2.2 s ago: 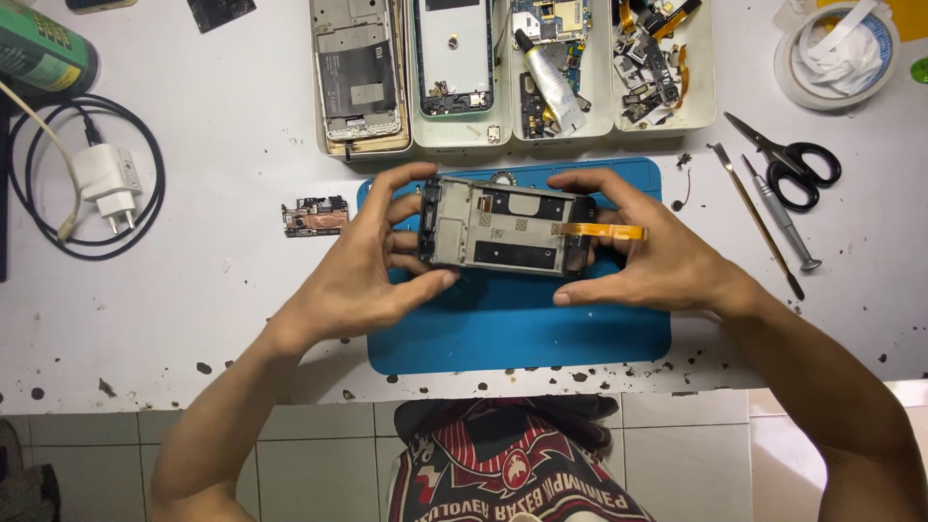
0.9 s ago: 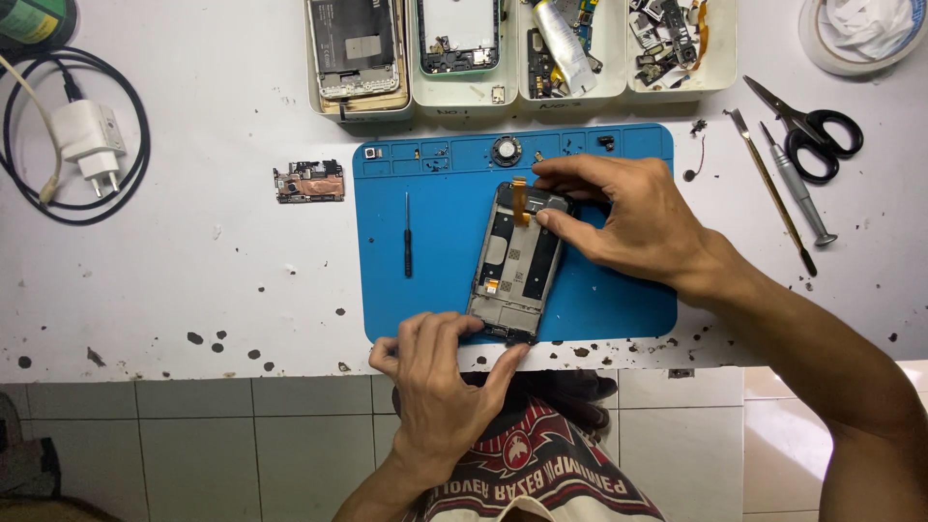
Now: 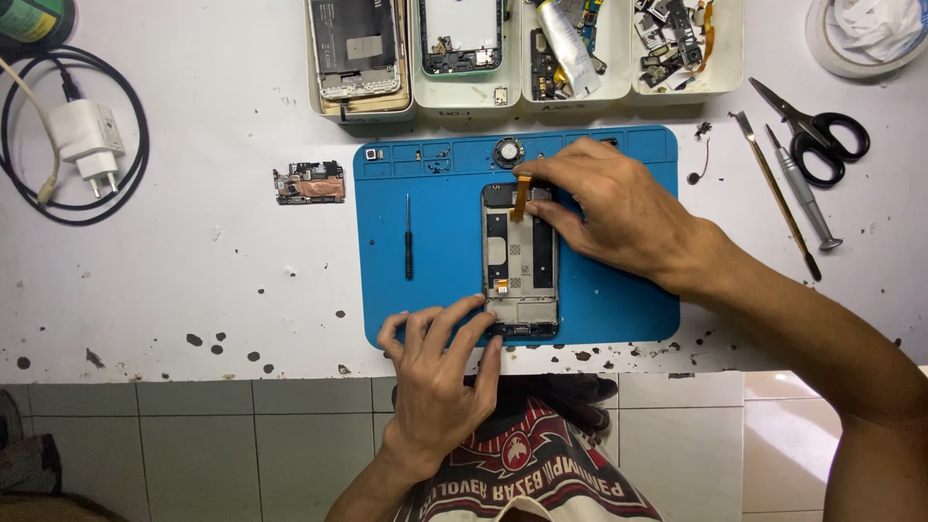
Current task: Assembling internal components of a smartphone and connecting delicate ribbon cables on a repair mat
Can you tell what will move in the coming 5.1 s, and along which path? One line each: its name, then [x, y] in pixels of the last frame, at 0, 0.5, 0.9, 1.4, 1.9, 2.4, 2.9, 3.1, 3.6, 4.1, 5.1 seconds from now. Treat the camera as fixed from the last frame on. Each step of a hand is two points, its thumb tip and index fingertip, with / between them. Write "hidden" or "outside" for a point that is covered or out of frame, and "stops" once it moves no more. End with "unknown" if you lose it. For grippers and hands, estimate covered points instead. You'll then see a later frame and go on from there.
orange ribbon cable: [521, 197] [514, 253] stops
left hand: [497, 340]/[490, 317] [450, 299]/[481, 270] [484, 234]/[500, 219] [482, 233]/[487, 216] [494, 286]/[513, 234] [495, 297]/[512, 242] stops
right hand: [531, 209]/[520, 168] [528, 285]/[517, 262] [525, 306]/[517, 261] [536, 289]/[525, 253] [607, 212]/[601, 185] [607, 240]/[615, 206] [608, 233]/[613, 198] [589, 230]/[599, 193] [560, 245]/[553, 200] [553, 245]/[551, 198] [541, 254]/[539, 203]

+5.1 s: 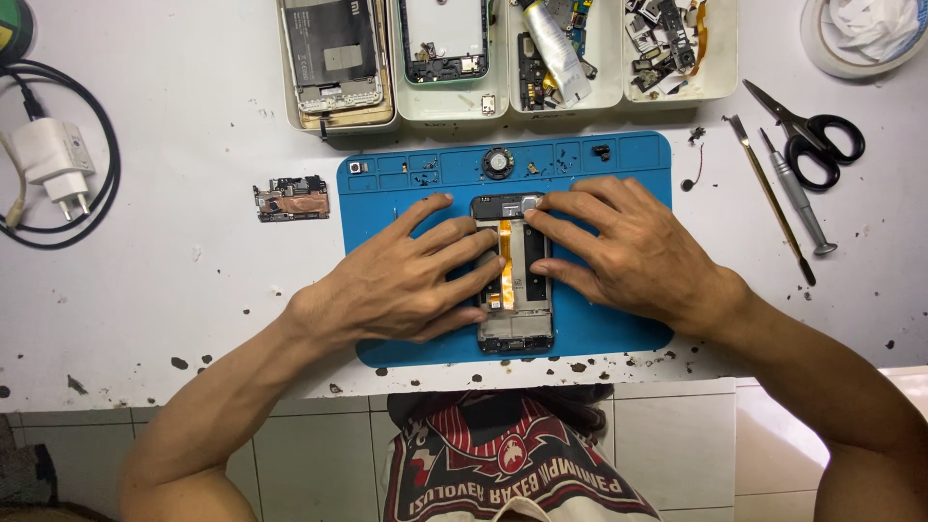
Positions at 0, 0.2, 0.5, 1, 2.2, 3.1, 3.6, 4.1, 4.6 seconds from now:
orange ribbon cable: [506, 264] [506, 263] [506, 265] [508, 265] [513, 182] [502, 192] [503, 220] [504, 235] [504, 235]
left hand: [490, 318]/[501, 260] [490, 320]/[502, 264] [492, 330]/[506, 274] [491, 331]/[507, 274] [487, 301]/[509, 227] [489, 299]/[505, 235] [491, 299]/[504, 247] [493, 304]/[499, 254] [490, 309]/[487, 266]
right hand: [532, 268]/[530, 216] [531, 269]/[527, 213] [531, 272]/[528, 214] [530, 272]/[515, 229] [525, 307]/[512, 255] [522, 316]/[514, 262] [523, 326]/[511, 274] [523, 338]/[516, 288] [538, 314]/[545, 284]

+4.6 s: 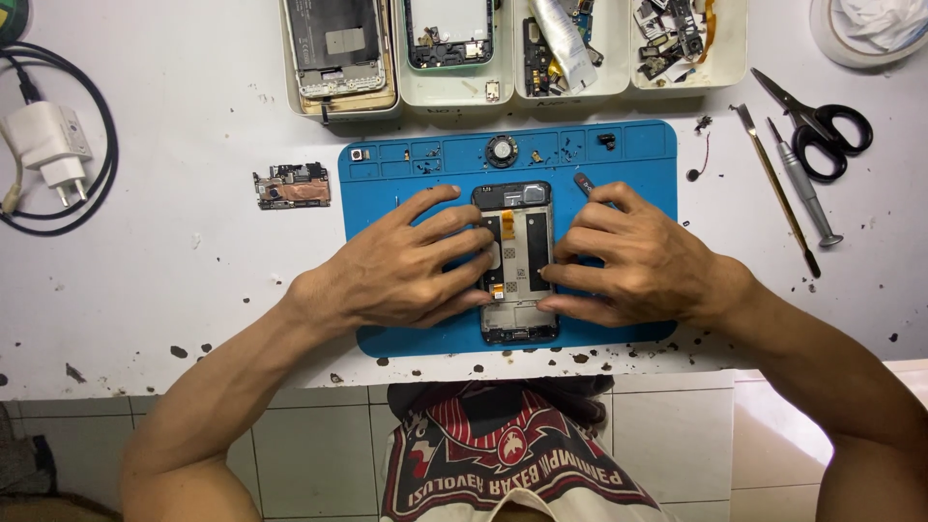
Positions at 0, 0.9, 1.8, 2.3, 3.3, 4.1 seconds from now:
orange ribbon cable: [508, 225] [506, 214] [511, 245] stops
left hand: [493, 300]/[490, 256] [491, 300]/[484, 210] [495, 317]/[511, 235] [497, 335]/[516, 266] [499, 342]/[505, 291] [370, 233]/[399, 222]
right hand: [541, 305]/[548, 275] [553, 331]/[535, 184] [562, 343]/[541, 176] [679, 179]/[691, 148] [796, 179]/[813, 162] [719, 171]/[731, 154]

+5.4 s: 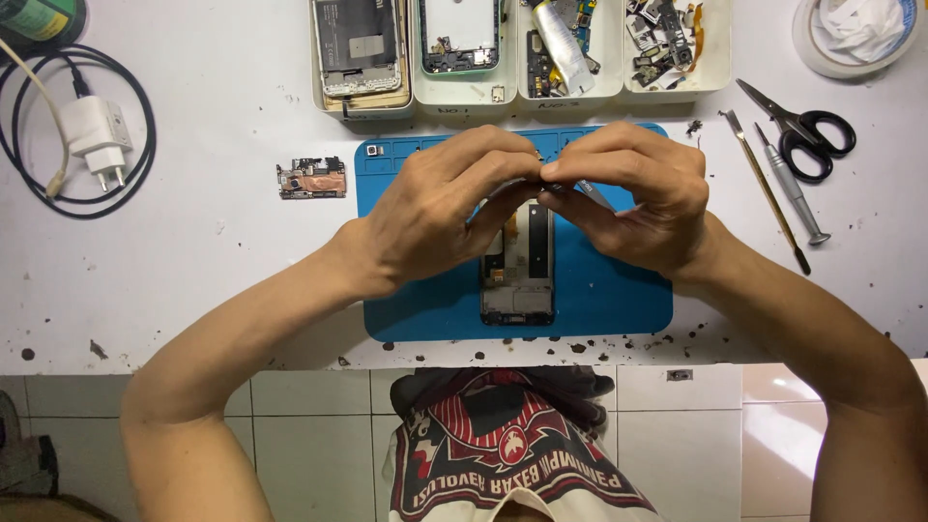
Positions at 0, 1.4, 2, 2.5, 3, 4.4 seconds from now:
left hand: [534, 184]/[540, 166] [492, 271]/[510, 231] [493, 269]/[509, 233] [493, 267]/[509, 231] [493, 269]/[509, 231] [532, 182]/[537, 134]
right hand: [537, 186]/[549, 173] [542, 160]/[553, 136] [530, 189]/[539, 161] [524, 184]/[522, 171] [528, 179]/[522, 165] [523, 172]/[528, 158]

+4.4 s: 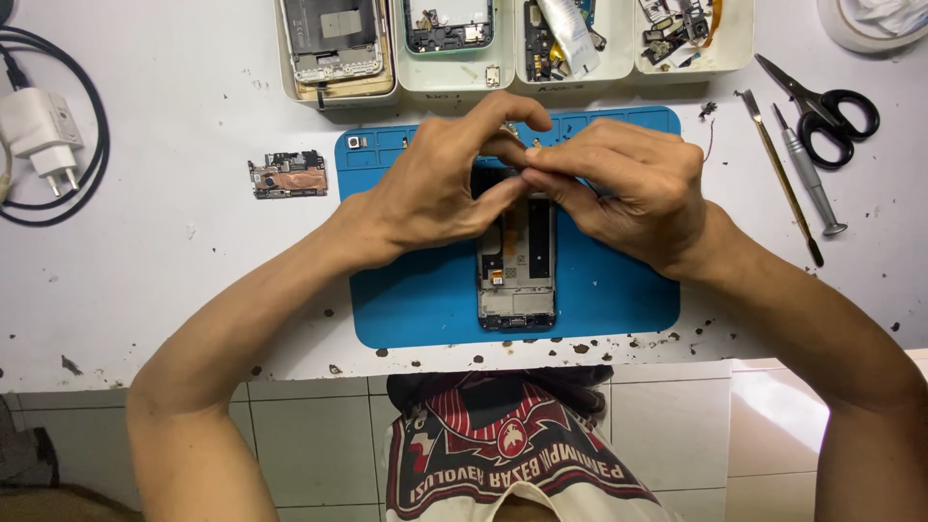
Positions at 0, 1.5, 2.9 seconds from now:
left hand: [533, 180]/[539, 129] [541, 183]/[530, 121] [510, 225]/[506, 203]
right hand: [523, 173]/[530, 158] [521, 177]/[525, 166] [543, 146]/[546, 133]

